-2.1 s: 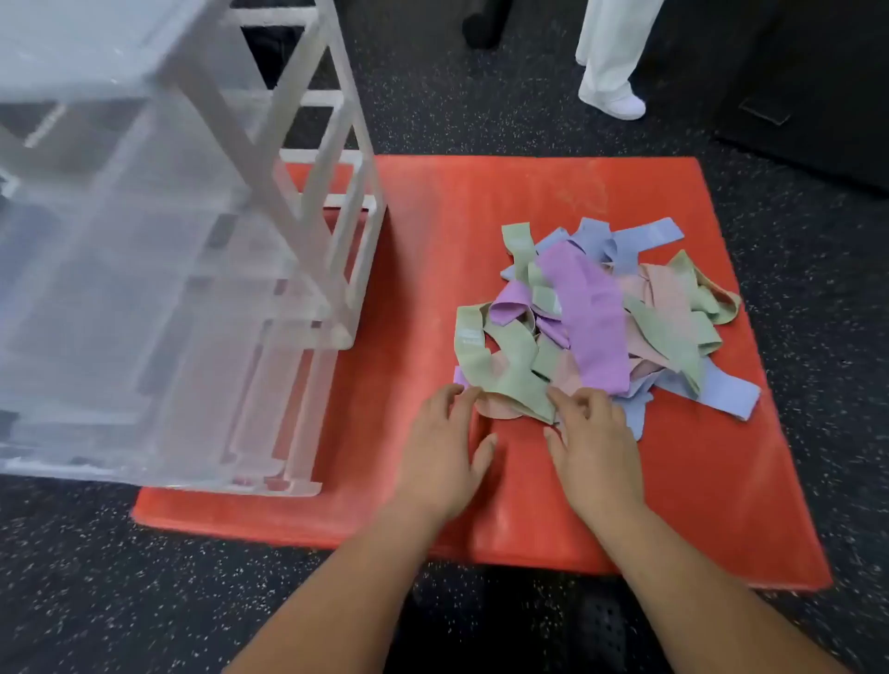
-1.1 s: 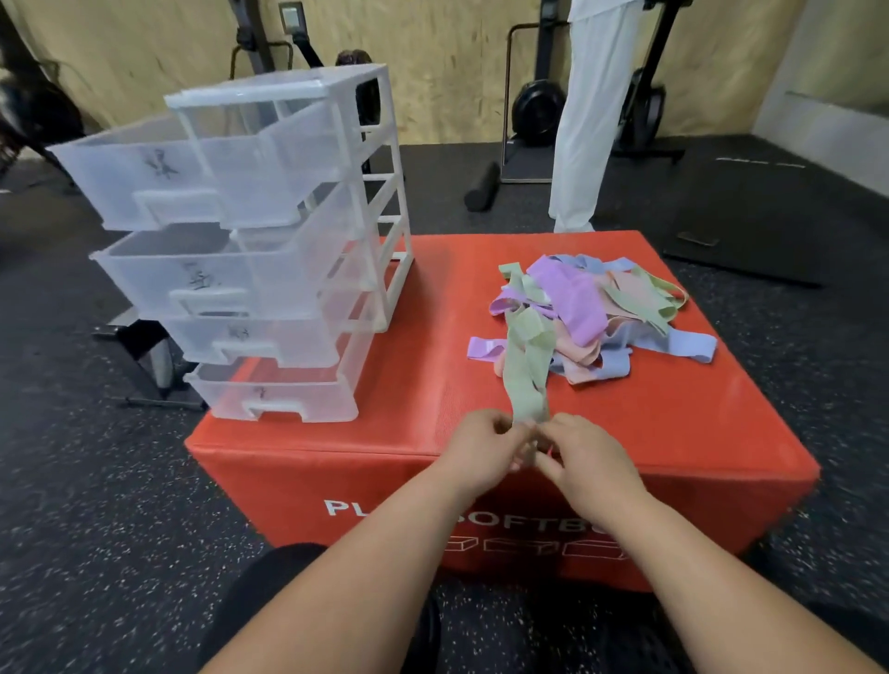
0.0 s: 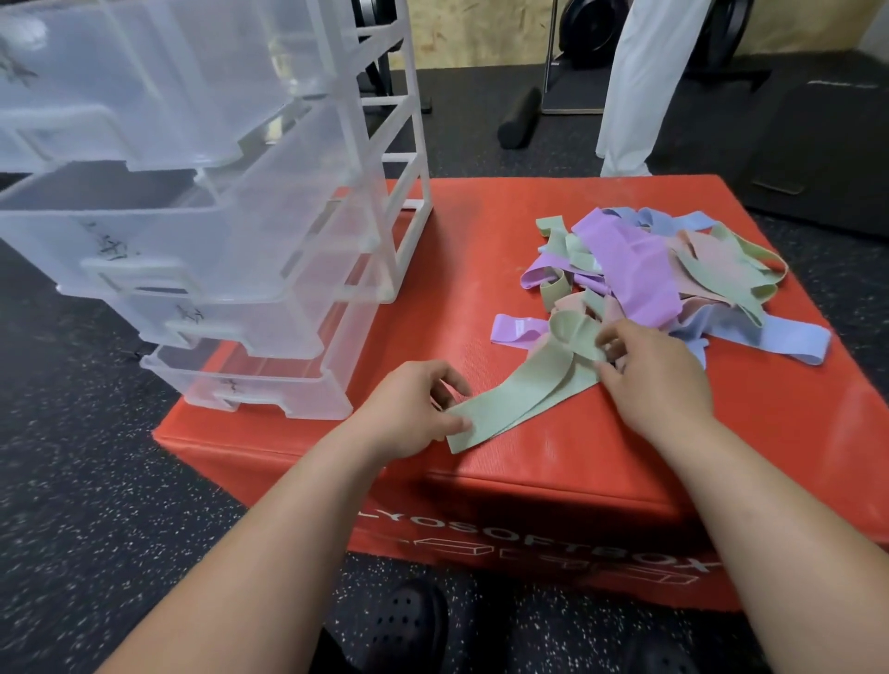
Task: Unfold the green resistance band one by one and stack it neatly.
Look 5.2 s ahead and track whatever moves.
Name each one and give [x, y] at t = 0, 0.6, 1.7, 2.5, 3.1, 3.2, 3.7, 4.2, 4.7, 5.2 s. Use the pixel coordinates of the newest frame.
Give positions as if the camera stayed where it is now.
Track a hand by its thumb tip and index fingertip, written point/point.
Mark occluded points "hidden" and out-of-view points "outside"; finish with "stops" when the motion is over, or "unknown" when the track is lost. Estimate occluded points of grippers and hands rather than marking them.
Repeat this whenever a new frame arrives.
green resistance band: [535, 382] [529, 420] [530, 418] [551, 421] [596, 444] [598, 442] [580, 438] stops
green resistance band: hidden hidden hidden hidden hidden hidden [592, 299] [590, 266] [598, 291] [559, 327]
left hand: [468, 424]/[467, 397] [441, 393]/[447, 373] [428, 407]/[431, 387] [431, 400]/[433, 382] [474, 408]/[475, 382] [477, 399]/[475, 374] [497, 357]/[492, 334] [495, 341]/[492, 323] [539, 333]/[543, 330] [526, 362]/[523, 344]
right hand: [602, 366]/[600, 346] [682, 432]/[652, 418] [641, 429]/[612, 386] [660, 420]/[663, 388] [706, 458]/[702, 416] [697, 436]/[696, 397] [596, 322]/[609, 299] [618, 274]/[617, 279] [614, 312]/[613, 312] [560, 383]/[552, 354]

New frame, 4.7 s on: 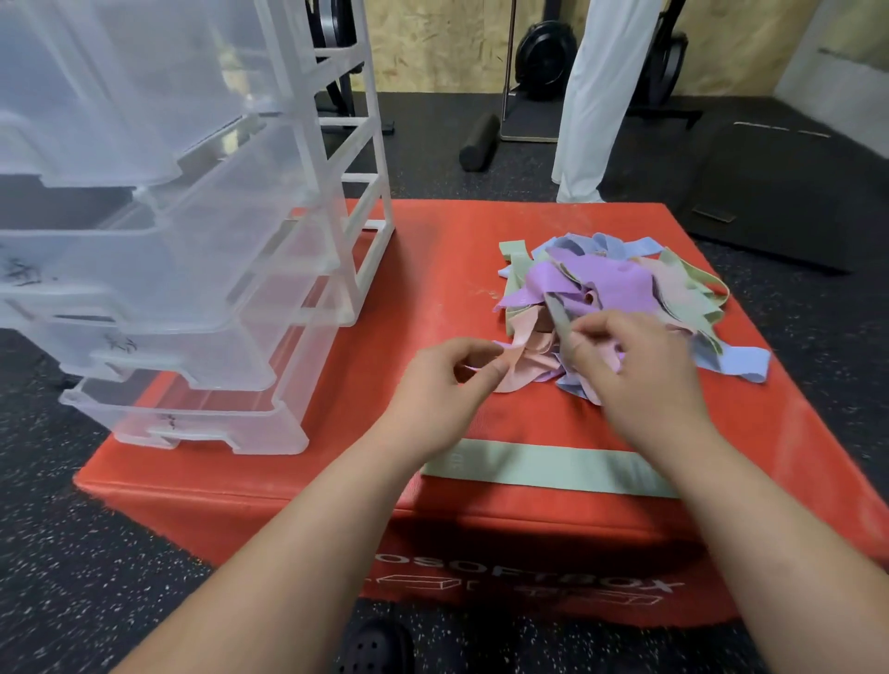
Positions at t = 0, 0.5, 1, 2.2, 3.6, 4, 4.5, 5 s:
green resistance band: [558, 317] [521, 352] [544, 314] [602, 332] [557, 466] stops
left hand: [502, 360]/[506, 356] [490, 388]/[487, 370] [474, 355]/[480, 335] [536, 369]/[523, 367] [440, 439]/[446, 416] [436, 479]/[451, 426] [469, 442]/[464, 396] [478, 391]/[478, 361]
right hand: [575, 338]/[574, 338] [524, 409]/[515, 380] [554, 319]/[551, 319] [685, 291]/[674, 277] [675, 478]/[682, 453] [675, 516]/[653, 462] [638, 451]/[626, 405] [552, 372]/[555, 353]

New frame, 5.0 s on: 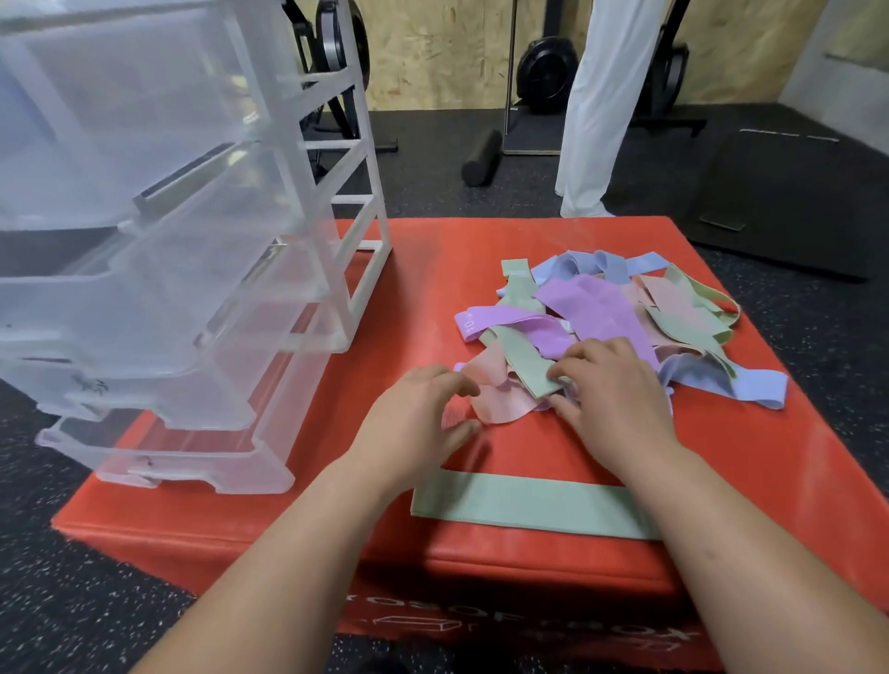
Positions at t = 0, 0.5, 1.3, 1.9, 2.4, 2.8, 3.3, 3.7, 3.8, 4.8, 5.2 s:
green resistance band: [525, 359] [574, 323] [583, 373] [650, 369] [562, 473] [552, 500] [555, 497] [555, 499] [562, 504] stops
green resistance band: [688, 333] [688, 333] [688, 333] [688, 333] [688, 333] [688, 333] [688, 333] [688, 333] [688, 333] [680, 326] [620, 354]
left hand: [473, 423]/[473, 392] [473, 386]/[471, 359] [563, 395]/[557, 391] [501, 401]/[500, 396] [433, 449]/[432, 446] [432, 473]/[435, 457] [428, 520]/[446, 460] [447, 519]/[453, 453] [461, 498]/[458, 442] [568, 410]/[566, 393] [607, 393]/[617, 390]
right hand: [552, 401]/[555, 381] [611, 309]/[601, 300] [607, 377]/[598, 369] [794, 346]/[794, 337] [691, 490]/[705, 472] [679, 524]/[681, 492] [693, 561]/[665, 491] [687, 562]/[663, 486] [681, 537]/[666, 471] [745, 377]/[736, 356] [644, 399]/[651, 356]

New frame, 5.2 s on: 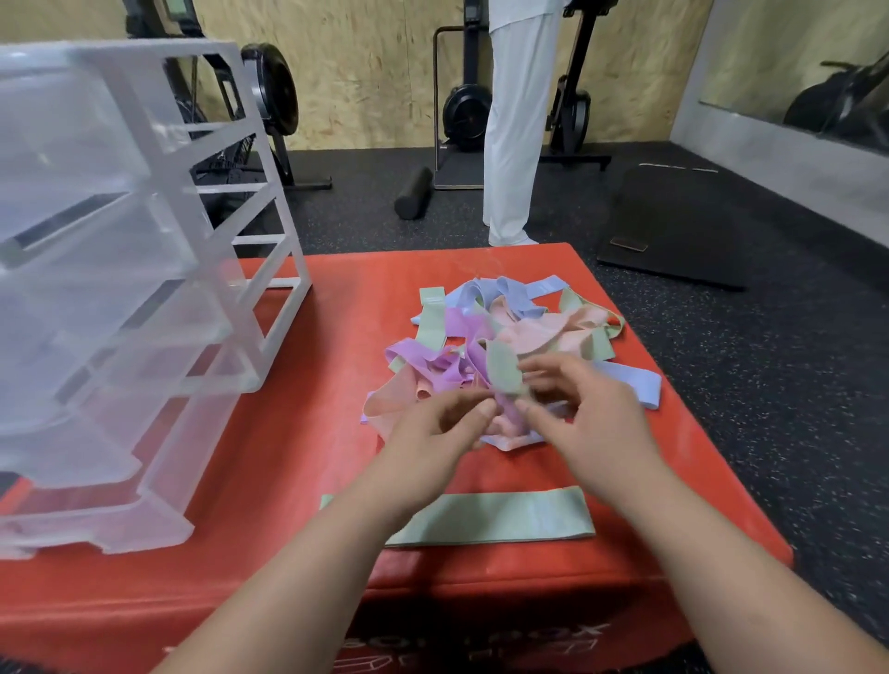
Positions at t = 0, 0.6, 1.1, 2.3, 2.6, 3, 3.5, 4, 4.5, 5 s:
green resistance band: [504, 370] [470, 396] [443, 390] [466, 417] [459, 478] [459, 508] [457, 513] stops
left hand: [487, 406]/[499, 403] [437, 422]/[459, 407] [387, 398]/[397, 390] [328, 404]/[325, 393] [328, 467]/[326, 464] [324, 488]/[335, 488] [342, 549]/[363, 479] [350, 550]/[364, 477] [381, 432]/[373, 402] [368, 387]/[362, 366]
right hand: [519, 409]/[520, 370] [478, 418]/[465, 373] [499, 395]/[499, 385] [573, 411]/[564, 385] [572, 465]/[568, 441] [567, 502]/[563, 480] [571, 562]/[540, 482] [566, 554]/[542, 483] [497, 413]/[494, 387] [435, 336]/[434, 309]

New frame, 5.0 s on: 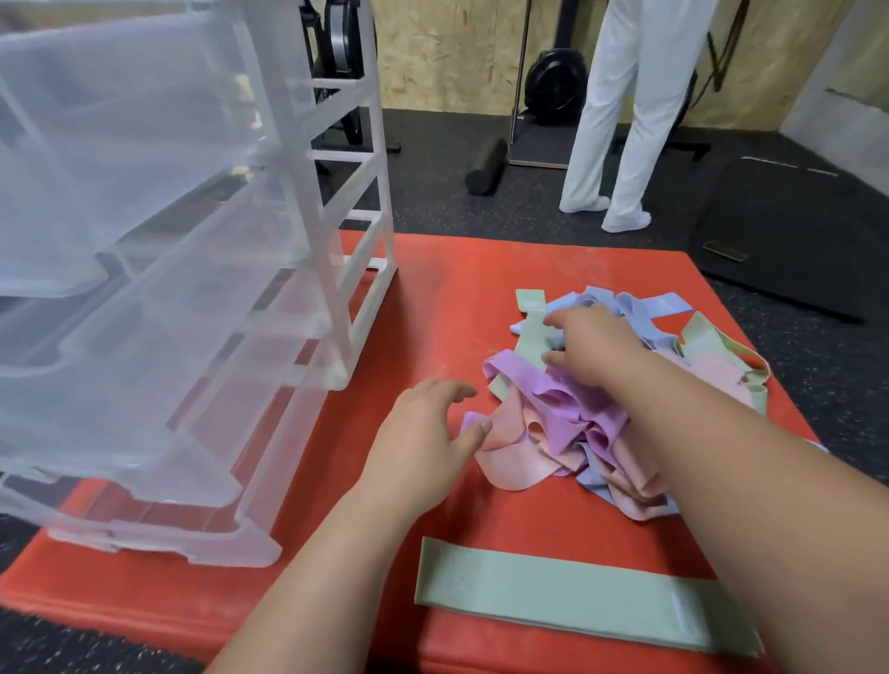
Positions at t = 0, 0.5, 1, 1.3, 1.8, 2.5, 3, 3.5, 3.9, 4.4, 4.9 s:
green resistance band: [532, 331] [533, 329] [594, 341] [586, 454] [587, 444] [646, 529] [623, 571] [623, 595] [598, 579] [588, 593] [581, 600]
left hand: [481, 418]/[473, 390] [474, 412]/[470, 384] [516, 423]/[513, 385] [551, 470]/[546, 397] [518, 470]/[519, 465] [583, 518]/[604, 468] [531, 546]/[526, 543] [459, 536]/[465, 535] [439, 540]/[436, 522] [434, 547]/[438, 533] [441, 614]/[464, 526]
right hand: [547, 357]/[545, 323] [562, 319]/[557, 309] [617, 341]/[623, 344] [604, 469]/[607, 467] [619, 458]/[614, 454] [636, 523]/[629, 511] [691, 598]/[678, 562] [759, 621]/[750, 599] [763, 588]/[743, 552] [729, 590]/[715, 551] [730, 672]/[696, 583]

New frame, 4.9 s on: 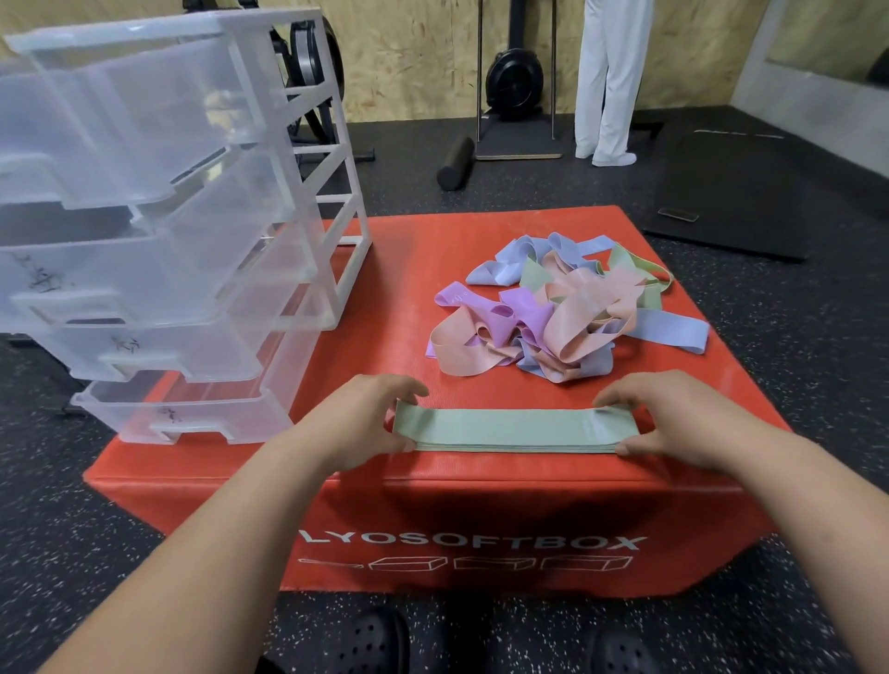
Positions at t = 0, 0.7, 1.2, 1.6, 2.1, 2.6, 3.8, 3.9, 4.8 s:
green resistance band: hidden hidden hidden [582, 300] [570, 303] [557, 294] [551, 318] [553, 316] [532, 300]
pink resistance band: [592, 306] [592, 306] [592, 306] [639, 306] [647, 302] [647, 302] [645, 335] [642, 357] [642, 357]
left hand: [414, 447]/[427, 391] [424, 452]/[433, 393] [490, 374]/[482, 339] [499, 341]/[489, 316] [509, 346]/[504, 323] [491, 314]/[494, 295] [489, 301]/[500, 299] [491, 295]/[502, 293] [412, 278]/[415, 273]
right hand: [618, 458]/[595, 408] [612, 461]/[592, 406] [553, 366]/[549, 334] [637, 343]/[627, 335] [567, 325]/[562, 308] [574, 279]/[580, 250] [671, 323]/[667, 310] [674, 327]/[666, 298] [615, 328]/[618, 322]

